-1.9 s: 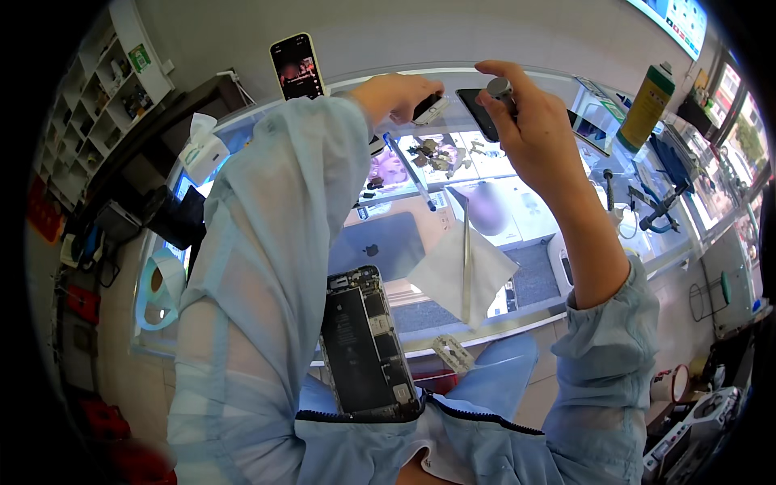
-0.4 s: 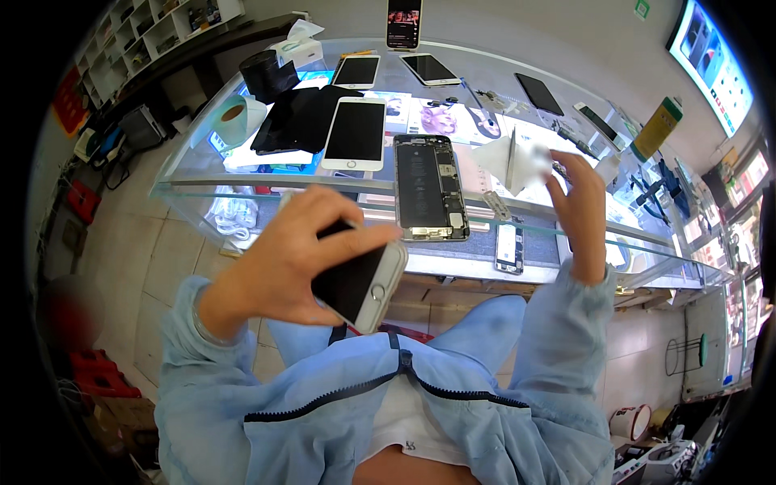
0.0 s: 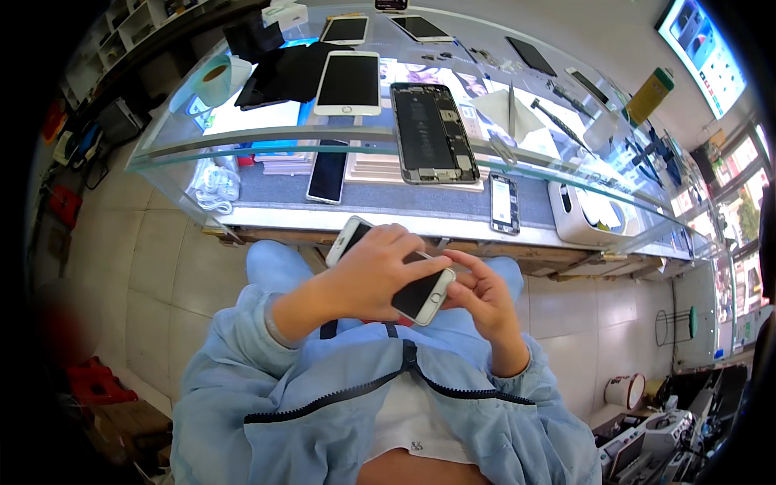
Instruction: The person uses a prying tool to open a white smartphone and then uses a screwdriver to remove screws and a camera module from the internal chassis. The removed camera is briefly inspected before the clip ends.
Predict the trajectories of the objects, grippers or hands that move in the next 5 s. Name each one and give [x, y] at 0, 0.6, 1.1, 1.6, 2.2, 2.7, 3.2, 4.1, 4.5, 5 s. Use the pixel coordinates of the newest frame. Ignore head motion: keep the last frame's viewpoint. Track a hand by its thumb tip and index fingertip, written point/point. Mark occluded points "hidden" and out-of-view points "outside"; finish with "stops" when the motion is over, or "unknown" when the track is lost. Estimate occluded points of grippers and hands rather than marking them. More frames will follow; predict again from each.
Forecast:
white smartphone: [390, 272] [377, 258] [355, 253] [331, 244] [330, 245] [326, 246] [328, 249] [346, 249] [356, 246] [340, 245]
thin metal prying blade: [503, 150] [503, 150] [503, 150] [422, 259] [410, 265] [413, 274] [414, 281] [410, 282] [435, 260] [426, 268]
left hand: [403, 308]/[447, 266] [339, 231]/[394, 220] [299, 226]/[378, 211] [273, 224]/[348, 191] [272, 235]/[348, 197] [264, 237]/[342, 193] [275, 239]/[330, 211] [315, 208]/[347, 220] [330, 224]/[354, 198] [325, 232]/[343, 199]
right hand: [447, 287]/[445, 251] [424, 298]/[422, 264] [512, 172]/[508, 155] [429, 270]/[432, 244] [423, 274]/[423, 252] [427, 283]/[432, 260] [427, 285]/[429, 263] [423, 288]/[424, 271] [442, 262]/[445, 245] [435, 274]/[436, 262]

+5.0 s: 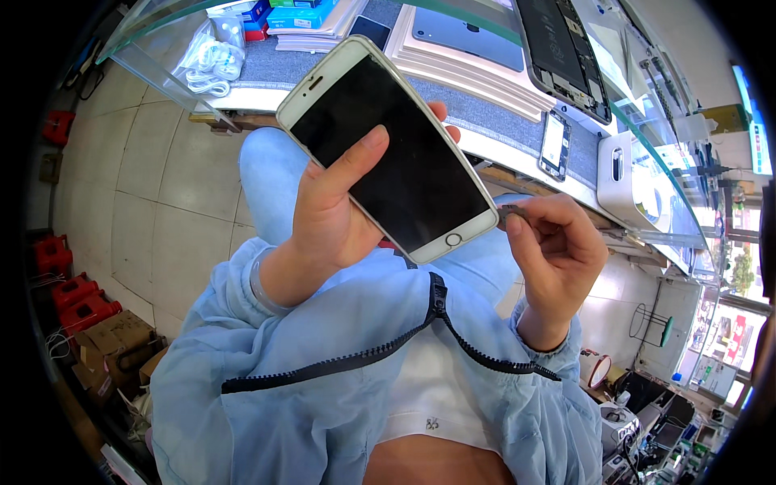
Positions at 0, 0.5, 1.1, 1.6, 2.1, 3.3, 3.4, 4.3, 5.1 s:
thin metal prying blade: [509, 216] [508, 224] [509, 225] [501, 219] [491, 218] [486, 211] [485, 210] [456, 192] [467, 192]
left hand: [371, 129]/[406, 86] [373, 132]/[407, 90] [374, 134]/[408, 93] [379, 136]/[408, 96] [374, 133]/[405, 102] [375, 145]/[405, 108] [380, 149]/[409, 111] [379, 135]/[401, 115] [371, 130]/[390, 110]
right hand: [507, 222]/[518, 208] [508, 232]/[517, 219] [508, 232]/[517, 219] [501, 227]/[509, 219] [489, 226]/[500, 218] [481, 217]/[495, 217] [480, 215]/[493, 215] [460, 199]/[454, 204] [459, 199]/[467, 202]

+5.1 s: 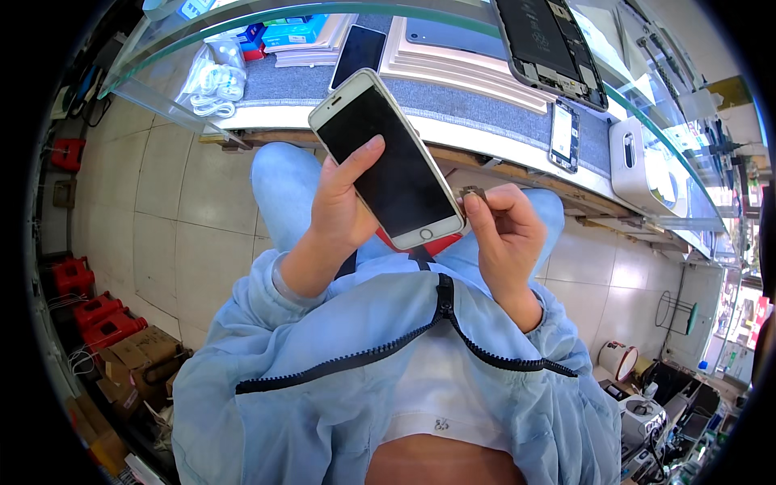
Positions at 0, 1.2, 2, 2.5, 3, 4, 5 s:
white smartphone: [388, 161] [381, 176] [391, 180] [398, 179] [371, 166] [360, 159] [358, 151]
thin metal prying blade: [472, 194] [452, 185] [452, 160] [450, 156] [436, 218] [421, 223] [418, 213]
left hand: [369, 141]/[388, 118] [378, 168]/[393, 141] [402, 173]/[401, 147] [401, 160]/[413, 145] [293, 122]/[362, 115] [275, 118]/[346, 112] [265, 113]/[332, 98]
right hand: [464, 201]/[472, 204] [457, 184]/[455, 193] [447, 168]/[454, 170] [450, 160]/[445, 169] [440, 216]/[444, 204] [425, 229]/[428, 222] [427, 221]/[431, 210]

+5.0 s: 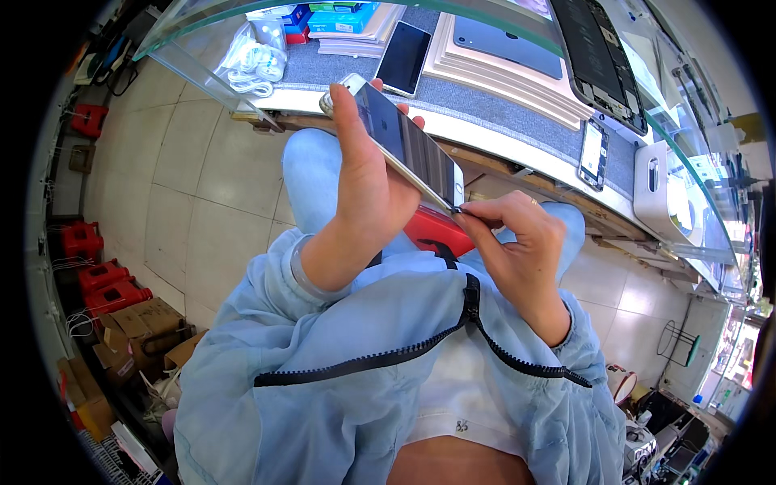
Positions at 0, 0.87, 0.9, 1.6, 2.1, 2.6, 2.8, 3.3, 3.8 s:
white smartphone: [406, 143] [387, 143] [387, 143] [402, 149] [406, 153] [426, 166] [427, 172] [434, 178] [397, 189]
thin metal prying blade: [458, 211] hidden hidden [443, 187] [460, 193] [479, 200] [487, 203] [476, 200] [464, 203]
left hand: [319, 92]/[383, 89] [309, 93]/[348, 94] [309, 94]/[347, 95] [337, 104]/[369, 108] [342, 107]/[375, 112] [348, 105]/[404, 109] [345, 103]/[433, 117] [358, 98]/[444, 122] [311, 116]/[402, 121]
right hand: [466, 220]/[471, 210] [436, 210]/[429, 189] [436, 210]/[428, 189] [447, 195]/[451, 187] [449, 207]/[443, 186] [478, 182]/[486, 169] [482, 220]/[492, 190] [471, 257]/[479, 186] [456, 259]/[456, 211]

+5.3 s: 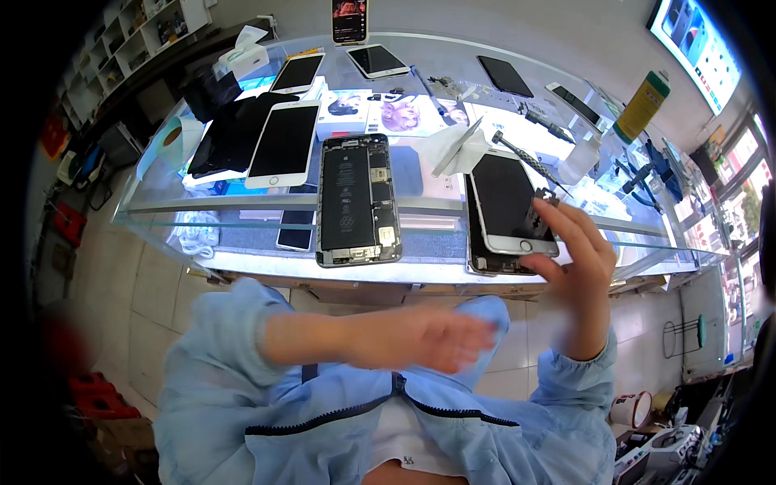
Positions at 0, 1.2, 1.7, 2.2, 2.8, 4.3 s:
white smartphone: [509, 212] [482, 213] [482, 218] stops
small translucent plastic bottle: [580, 161] [580, 161] [557, 180] [655, 181] [660, 206] [616, 179]
left hand: [467, 339]/[504, 324] [442, 124]/[471, 120] [441, 133]/[471, 136] [440, 136]/[470, 135] [445, 133]/[472, 133] [448, 132]/[473, 132]
right hand: [516, 262]/[540, 202] [612, 178]/[617, 171] [556, 175]/[561, 160] [661, 180]/[664, 166] [649, 205]/[676, 204] [507, 183]/[503, 169]

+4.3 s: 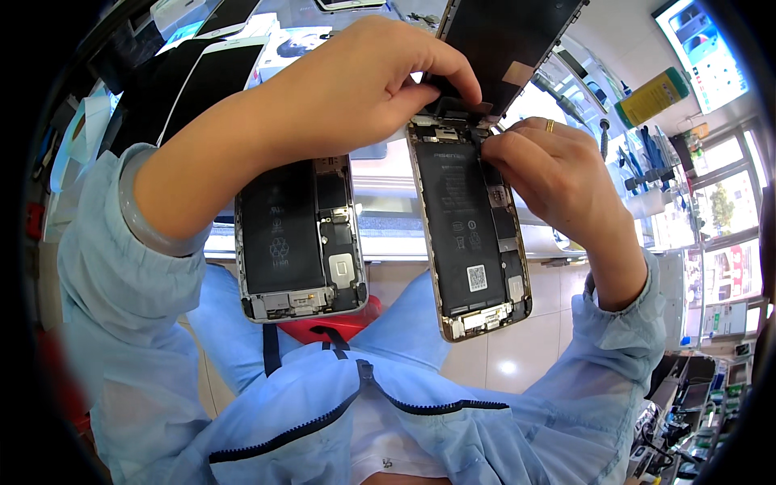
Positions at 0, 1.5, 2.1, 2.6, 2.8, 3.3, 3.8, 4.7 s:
white smartphone: [468, 224] [470, 215] [472, 212] stops
left hand: [426, 91]/[464, 94] [427, 85]/[461, 86] [419, 84]/[454, 83] [422, 78]/[459, 80] [419, 78]/[458, 78] [425, 81]/[468, 75] [423, 80]/[463, 74] [423, 79]/[461, 73]
right hand: [503, 171]/[502, 154] [502, 145]/[490, 131] [512, 123]/[522, 109] [502, 138]/[507, 100] [498, 131]/[505, 92] [490, 125]/[498, 89] [495, 123]/[501, 102] [499, 126]/[504, 91]

